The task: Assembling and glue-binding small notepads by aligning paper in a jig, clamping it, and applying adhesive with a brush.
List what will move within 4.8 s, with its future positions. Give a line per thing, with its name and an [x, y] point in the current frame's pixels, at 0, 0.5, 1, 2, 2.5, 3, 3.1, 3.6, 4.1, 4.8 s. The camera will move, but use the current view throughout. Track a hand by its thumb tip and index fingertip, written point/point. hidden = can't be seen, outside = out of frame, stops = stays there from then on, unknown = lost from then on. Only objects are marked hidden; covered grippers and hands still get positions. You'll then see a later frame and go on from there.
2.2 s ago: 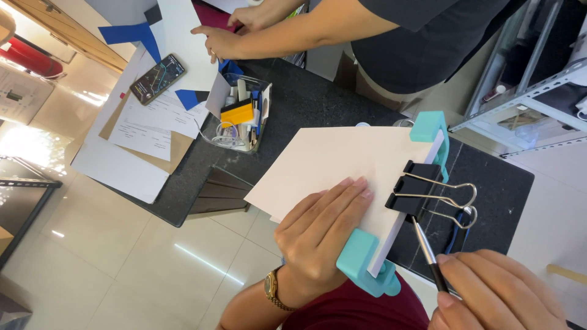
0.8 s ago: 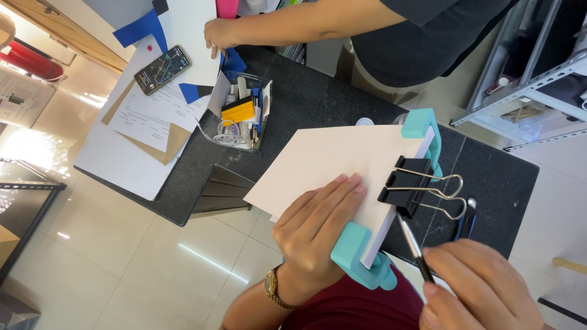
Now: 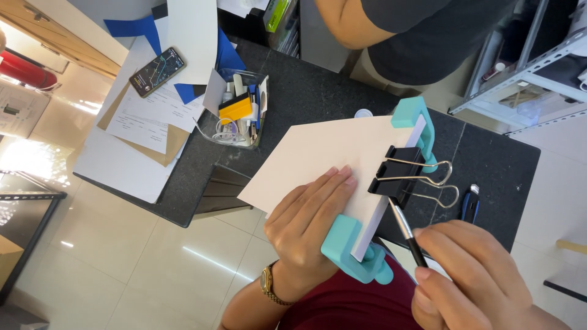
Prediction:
white paper stack with teal clamps and binder clip: [338, 174] [340, 179] [343, 176] [341, 171] [365, 201] [368, 258] [371, 260] [376, 256] [378, 250] [380, 247]
black-handled glue brush: [417, 253] [414, 285] [417, 283] [416, 264] [418, 307] outside outside outside outside outside
left hand: [359, 222]/[354, 183] [354, 220]/[356, 189] [357, 216]/[357, 186] [350, 207]/[355, 180] [322, 225]/[336, 199] [302, 241]/[337, 241] [312, 246]/[341, 244] [313, 240]/[343, 241] [313, 233]/[345, 238] [307, 239]/[344, 233]
right hand: [420, 286]/[426, 267] [416, 311]/[416, 293] [423, 301]/[421, 290] [419, 298]/[423, 283] unknown

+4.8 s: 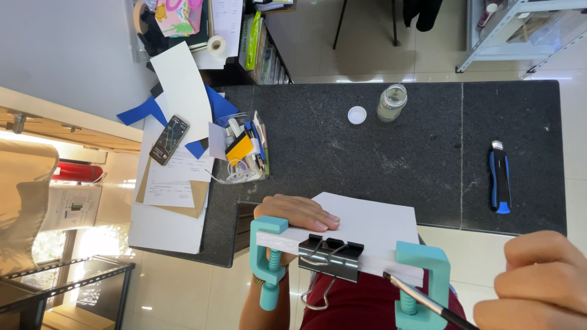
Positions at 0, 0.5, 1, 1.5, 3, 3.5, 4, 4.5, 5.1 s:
white paper stack with teal clamps and binder clip: [353, 234] [353, 233] [353, 233] [357, 234] [303, 266] [336, 189] [344, 161] [335, 141] [338, 182]
black-handled glue brush: [449, 315] [426, 305] [433, 306] outside [364, 113] [362, 116] [467, 101] [499, 76] [462, 107]
white jar lid: [357, 115] [357, 115] [357, 115] [357, 115] [357, 115] [362, 130] [438, 107] [464, 82] [430, 113]
left hand: [279, 245]/[325, 230] [292, 243]/[327, 230] [288, 245]/[328, 230] [306, 224]/[311, 193] [273, 272]/[259, 261] [318, 170]/[309, 172] [329, 136]/[326, 137] [317, 108]/[309, 109] [301, 161]/[309, 152]
right hand: [491, 318]/[459, 311] [455, 318]/[469, 321] [478, 322]/[481, 322] [494, 255]/[509, 229] [359, 128]/[358, 120] [368, 138]/[363, 126] [431, 120]/[452, 112] [452, 97]/[479, 85] [422, 126]/[447, 113]

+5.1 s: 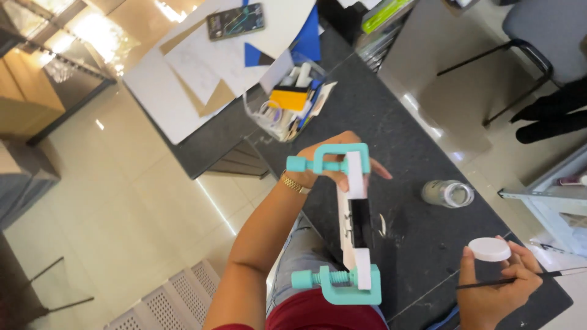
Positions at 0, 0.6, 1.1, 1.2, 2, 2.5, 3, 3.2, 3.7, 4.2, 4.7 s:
white paper stack with teal clamps and binder clip: [351, 220] [333, 265] [358, 271] [362, 266] [361, 208] [365, 202] stops
black-handled glue brush: [523, 279] [516, 311] outside outside outside outside outside [519, 328] outside outside outside
white jar lid: [489, 248] [489, 275] [505, 305] [505, 302] [492, 321] [494, 312] [490, 300] [498, 302] [567, 313] outside outside
clear glue jar: [447, 193] [447, 193] [447, 193] [447, 193] [447, 193] [447, 193] [447, 193] [463, 179] [481, 294] [413, 321] [390, 329]
left hand: [345, 187]/[359, 183] [344, 236]/[364, 227] [368, 251]/[387, 246] [376, 252]/[385, 237] [386, 206]/[386, 206] [391, 202]/[402, 193] [451, 204]/[474, 162] [465, 201]/[481, 168] [468, 326]/[510, 300] outside [393, 306]/outside
right hand: [468, 249]/[504, 269] [467, 274]/[501, 301] [482, 298]/[516, 329] [482, 296]/[516, 327] [467, 315]/outside [468, 302]/outside [464, 293]/[493, 322] [474, 297]/[499, 327] outside outside outside

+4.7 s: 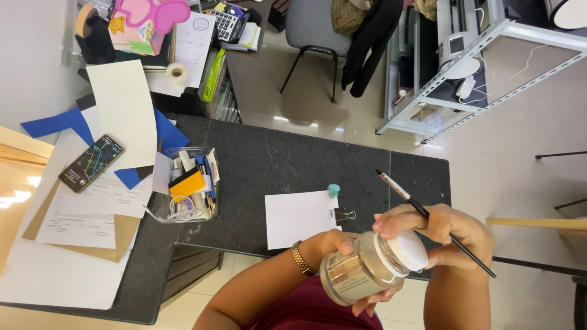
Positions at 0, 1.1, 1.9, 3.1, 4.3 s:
black-handled glue brush: [435, 223] [482, 195] [563, 221] [565, 214] [484, 264]
white jar lid: [407, 248] [458, 208] [531, 254] [519, 228] [476, 282]
clear glue jar: [363, 269] [424, 220] [465, 280] [461, 224] [434, 289]
left hand: [351, 253]/[391, 284] [445, 255]/[428, 201] [432, 294]/[479, 304] [461, 247]/[454, 197] outside/[465, 300]
right hand: [427, 256]/[447, 242] [450, 213]/[476, 216] [543, 281]/[549, 271] [484, 224]/[525, 236] [464, 303]/[485, 293]

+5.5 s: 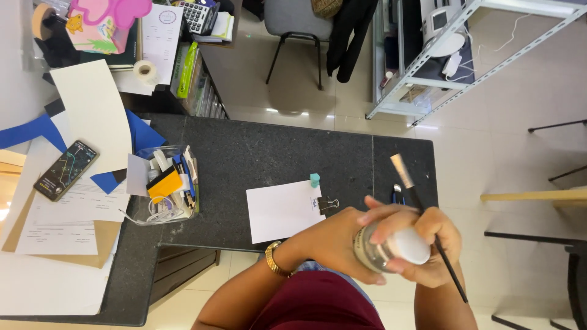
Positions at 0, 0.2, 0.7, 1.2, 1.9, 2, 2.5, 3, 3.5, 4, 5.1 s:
black-handled glue brush: [429, 227] [411, 232] [384, 177] [372, 166] [374, 193] [374, 192] [375, 198] stops
white jar lid: [409, 246] [398, 260] [371, 194] [362, 179] [374, 175] [374, 175] [374, 176] [371, 170] stops
clear glue jar: [378, 248] [365, 261] [356, 255] [332, 245] [315, 243] [318, 242] [319, 243] [323, 242] [324, 247] [321, 233] [351, 232]
left hand: [384, 278]/[399, 243] [354, 295]/[391, 264] [355, 286]/[378, 247] [339, 275]/[352, 238] [327, 271]/[334, 235] [330, 272]/[337, 236] [330, 272]/[337, 236] [334, 270]/[341, 235] [335, 274]/[342, 240] [338, 260]/[336, 226] [361, 247]/[351, 209]
right hand: [389, 256]/[422, 244] [397, 280]/[413, 255] [363, 196]/[379, 181] [354, 189]/[366, 173] [372, 197]/[368, 195] [371, 198]/[367, 193] [375, 174]/[380, 167] [375, 171]/[375, 171] [377, 176]/[378, 175] [384, 217]/[381, 219] [370, 250]/[370, 243]

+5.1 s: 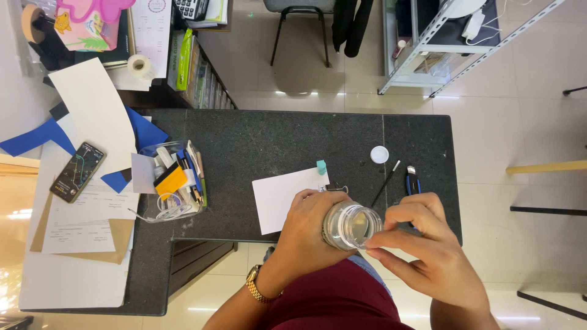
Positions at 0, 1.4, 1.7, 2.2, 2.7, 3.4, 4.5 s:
clear glue jar: [350, 226] [343, 179] [345, 183] [349, 184] [346, 181] [351, 191] [359, 187]
left hand: [362, 241]/[350, 202] [366, 185]/[345, 154] [365, 184]/[346, 155] [367, 186]/[351, 159] [368, 189]/[348, 154] [370, 191]/[351, 162] [370, 188]/[356, 161]
right hand: [370, 247]/[370, 240] [368, 185]/[370, 176] [374, 182]/[372, 180] [381, 173]/[376, 173] [372, 190]/[371, 179] [379, 182]/[375, 181] [397, 189]/[387, 195]

